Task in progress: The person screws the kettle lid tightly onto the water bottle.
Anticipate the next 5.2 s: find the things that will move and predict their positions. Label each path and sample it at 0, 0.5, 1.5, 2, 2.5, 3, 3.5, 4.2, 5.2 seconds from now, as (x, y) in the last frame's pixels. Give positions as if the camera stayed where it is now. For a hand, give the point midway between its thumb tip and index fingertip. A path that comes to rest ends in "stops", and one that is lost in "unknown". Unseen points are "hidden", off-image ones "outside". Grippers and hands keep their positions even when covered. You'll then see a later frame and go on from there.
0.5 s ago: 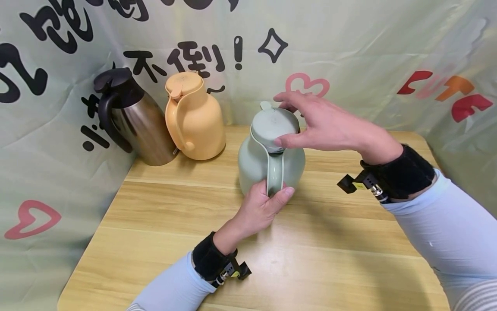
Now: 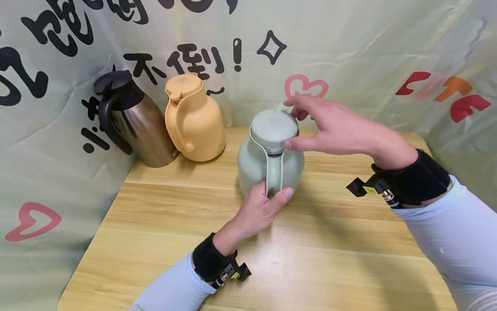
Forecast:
right hand: (291, 125) (282, 115) (293, 123) (268, 125) (273, 122) (273, 127) (274, 125) (276, 123) (275, 130)

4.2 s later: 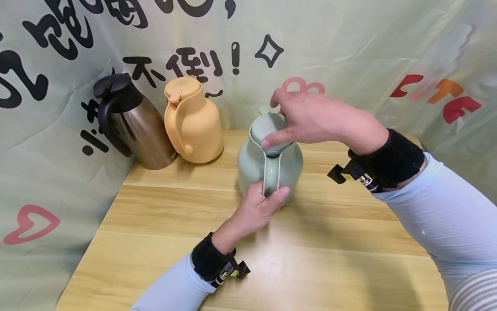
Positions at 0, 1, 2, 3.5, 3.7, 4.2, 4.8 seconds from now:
right hand: (273, 124) (273, 131) (270, 130) (280, 133) stops

